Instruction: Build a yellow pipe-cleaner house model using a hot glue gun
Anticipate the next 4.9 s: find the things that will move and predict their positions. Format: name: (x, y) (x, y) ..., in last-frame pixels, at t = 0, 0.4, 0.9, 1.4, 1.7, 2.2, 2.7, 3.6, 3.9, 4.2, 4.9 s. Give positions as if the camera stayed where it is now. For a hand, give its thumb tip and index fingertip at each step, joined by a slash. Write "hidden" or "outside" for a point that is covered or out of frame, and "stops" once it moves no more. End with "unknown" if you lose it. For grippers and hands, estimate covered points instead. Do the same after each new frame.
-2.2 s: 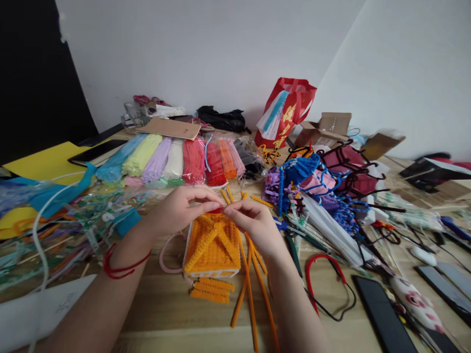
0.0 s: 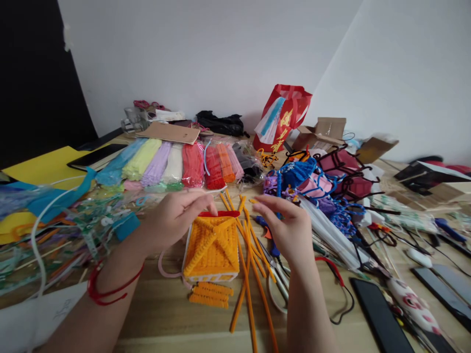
left hand: (213, 201)/(215, 213) (220, 236)/(223, 232) (218, 232)/(223, 226) (215, 230)/(221, 225) (211, 219)/(217, 219) (209, 194)/(207, 208) (214, 200)/(212, 207) (220, 227)/(206, 226) (215, 228)/(208, 227) (218, 229)/(209, 229) (209, 206)/(214, 205)
right hand: (258, 202)/(256, 199) (248, 208)/(243, 212) (245, 210)/(242, 215) (245, 210)/(241, 217) (243, 211)/(239, 217) (218, 217)/(211, 222) (209, 235)/(204, 235) (256, 202)/(262, 224) (250, 206)/(257, 215) (255, 204)/(253, 217) (233, 227)/(226, 229)

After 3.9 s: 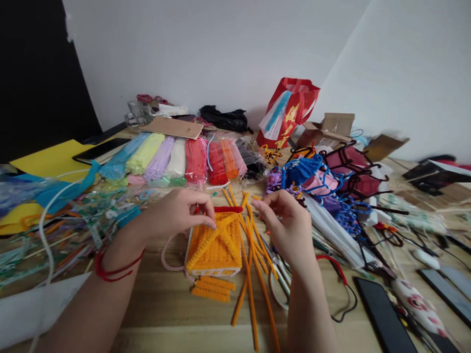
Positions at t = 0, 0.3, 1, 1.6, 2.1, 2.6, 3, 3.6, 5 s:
left hand: (218, 223)/(211, 222) (221, 224)/(212, 224) (212, 201)/(218, 200) (217, 229)/(219, 227) (217, 229)/(218, 226) (217, 229)/(218, 226) (218, 229)/(219, 227) (218, 230)/(226, 218) (216, 205)/(210, 210)
right hand: (254, 202)/(261, 211) (260, 199)/(257, 213) (237, 223)/(229, 224) (225, 234)/(220, 227) (225, 233)/(220, 229) (226, 233)/(219, 233) (229, 231)/(223, 234) (244, 225)/(240, 228) (260, 200)/(254, 225)

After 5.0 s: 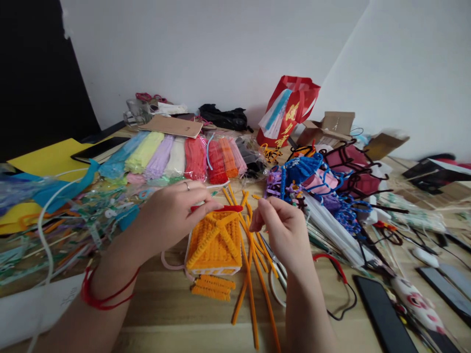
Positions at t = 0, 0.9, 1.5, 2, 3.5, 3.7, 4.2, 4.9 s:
yellow pipe-cleaner house model: (213, 241) (213, 241) (214, 242) (214, 241) (217, 240) (216, 240) (214, 241) (215, 256)
left hand: (216, 204)/(210, 209) (223, 218)/(209, 233) (225, 218)/(213, 232) (224, 220)/(223, 223) (223, 227)/(224, 220) (224, 223)/(223, 226) stops
right hand: (260, 199)/(255, 223) (246, 218)/(239, 218) (234, 227)/(231, 228) (246, 222)/(246, 229) (263, 207)/(262, 216) (261, 209)/(259, 217) (236, 247)/(228, 250) (230, 247)/(223, 251)

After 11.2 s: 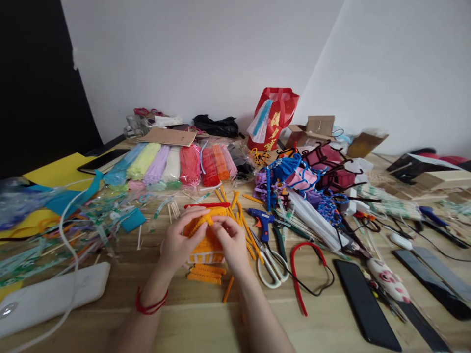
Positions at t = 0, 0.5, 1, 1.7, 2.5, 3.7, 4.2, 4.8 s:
left hand: (205, 224)/(208, 213) (206, 223)/(209, 214) (206, 224)/(209, 213) (204, 222)/(209, 213) (206, 221)/(208, 214) (184, 220)/(188, 216) (177, 217)/(185, 220) (186, 222)/(188, 226)
right hand: (213, 225)/(211, 223) (212, 226)/(210, 225) (226, 227)/(221, 223) (232, 226)/(228, 223) (212, 230)/(208, 223) (230, 230)/(224, 227) (234, 224)/(228, 227) (236, 222)/(231, 225)

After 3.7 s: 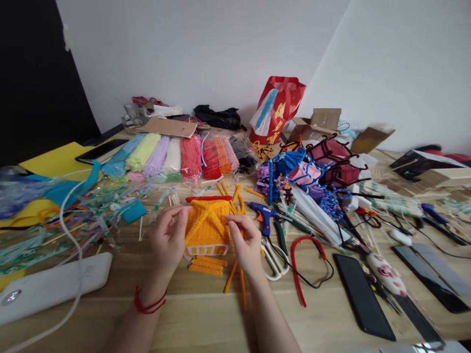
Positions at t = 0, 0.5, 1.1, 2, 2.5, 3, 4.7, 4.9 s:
left hand: (185, 213)/(189, 209) (178, 209)/(186, 212) (187, 215)/(189, 218) (193, 239)/(188, 240) (189, 242)/(191, 231) (191, 239)/(191, 235) (155, 219)/(163, 213) (186, 272)/(204, 252)
right hand: (232, 223)/(226, 220) (236, 218)/(230, 220) (238, 216)/(233, 218) (219, 243)/(222, 233) (219, 245)/(216, 243) (208, 246)/(202, 258) (209, 312)/(236, 291) (227, 304)/(240, 281)

